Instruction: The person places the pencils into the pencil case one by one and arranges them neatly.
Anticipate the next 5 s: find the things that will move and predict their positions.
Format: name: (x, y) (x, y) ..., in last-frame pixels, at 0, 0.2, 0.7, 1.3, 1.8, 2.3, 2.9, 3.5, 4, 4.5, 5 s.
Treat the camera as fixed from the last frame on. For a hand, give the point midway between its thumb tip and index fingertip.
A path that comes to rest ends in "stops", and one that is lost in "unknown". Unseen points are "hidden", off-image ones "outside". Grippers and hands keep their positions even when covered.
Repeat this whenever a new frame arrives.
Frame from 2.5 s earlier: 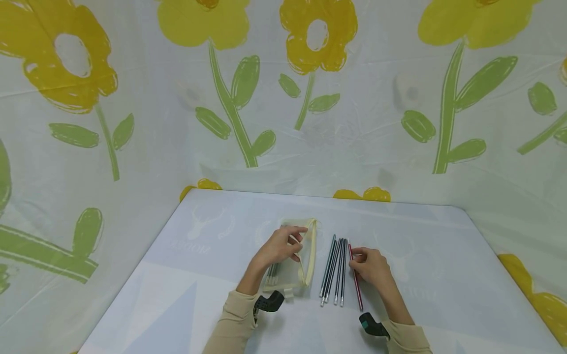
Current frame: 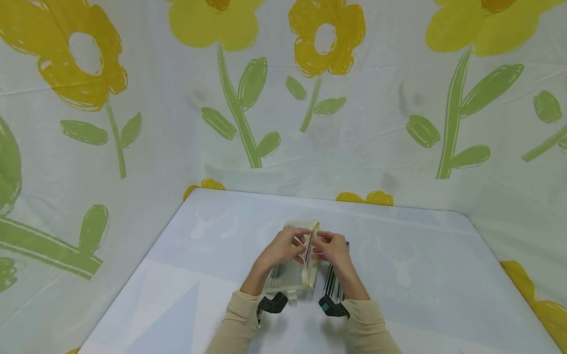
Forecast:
dark pencil: (346, 275) (346, 275) (346, 275) (346, 275) (348, 275) (350, 275) (351, 277) (354, 277) (353, 277) (337, 276) (319, 265)
right hand: (313, 237) (313, 238) (326, 247) (348, 260) (350, 265) (350, 265) (351, 267) (352, 266) (351, 265) (334, 261) (318, 249)

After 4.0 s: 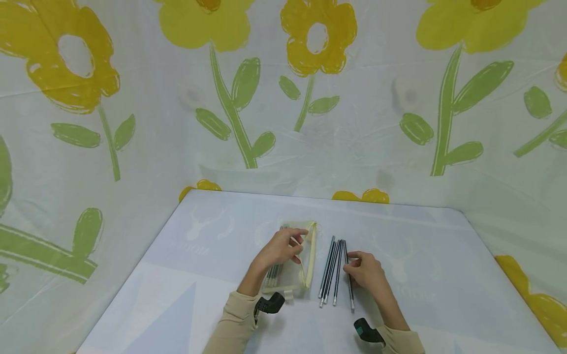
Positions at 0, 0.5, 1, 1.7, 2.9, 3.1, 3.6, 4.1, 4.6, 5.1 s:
dark pencil: (349, 275) (333, 274) (315, 263) (309, 259) hidden hidden hidden hidden hidden hidden
right hand: (347, 263) (330, 259) (314, 248) (309, 241) (330, 255) (334, 258) (337, 261) (341, 264) stops

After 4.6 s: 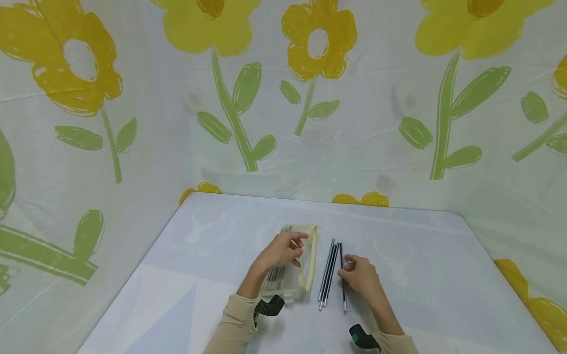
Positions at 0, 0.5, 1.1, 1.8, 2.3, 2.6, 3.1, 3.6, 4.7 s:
dark pencil: (343, 277) (346, 276) (346, 276) (334, 277) (316, 267) (314, 263) (311, 259) hidden hidden
right hand: (343, 266) (345, 266) (345, 265) (332, 264) (316, 254) (313, 249) (311, 246) (311, 249) (338, 262)

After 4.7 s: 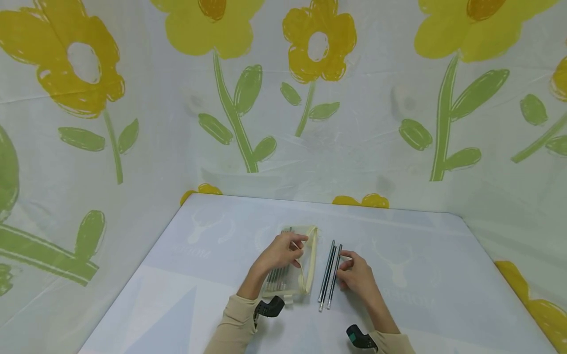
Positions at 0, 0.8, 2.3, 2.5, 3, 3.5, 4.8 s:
dark pencil: (335, 276) (341, 280) (342, 281) (342, 281) (332, 280) (317, 271) hidden
right hand: (338, 263) (340, 268) (341, 270) (341, 269) (329, 264) (315, 255) (308, 247)

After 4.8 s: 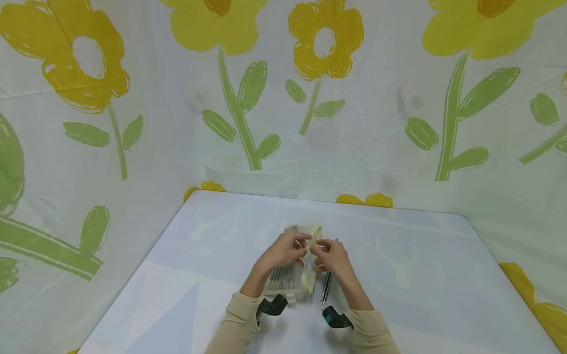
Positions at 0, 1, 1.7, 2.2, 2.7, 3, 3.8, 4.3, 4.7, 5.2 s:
dark pencil: hidden (340, 281) (342, 281) (343, 282) (346, 284) (346, 284) (333, 279) (320, 270) (315, 265) (312, 261)
right hand: (312, 245) (343, 260) (344, 264) (345, 266) (345, 267) (344, 266) (330, 259) (319, 249) (315, 243) (314, 243)

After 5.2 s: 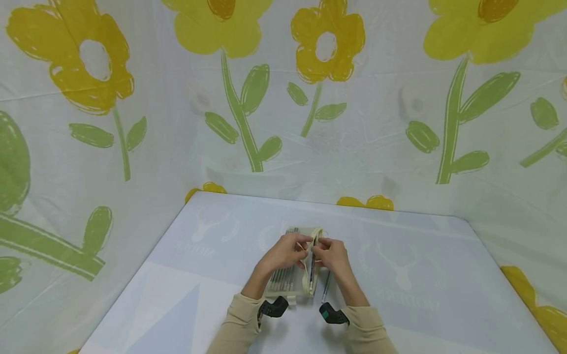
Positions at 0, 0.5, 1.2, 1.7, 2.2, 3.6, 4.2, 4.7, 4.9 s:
right hand: (315, 245) (312, 247) (330, 258) (331, 259) (329, 262) (333, 263) (334, 259) (328, 260) (323, 261)

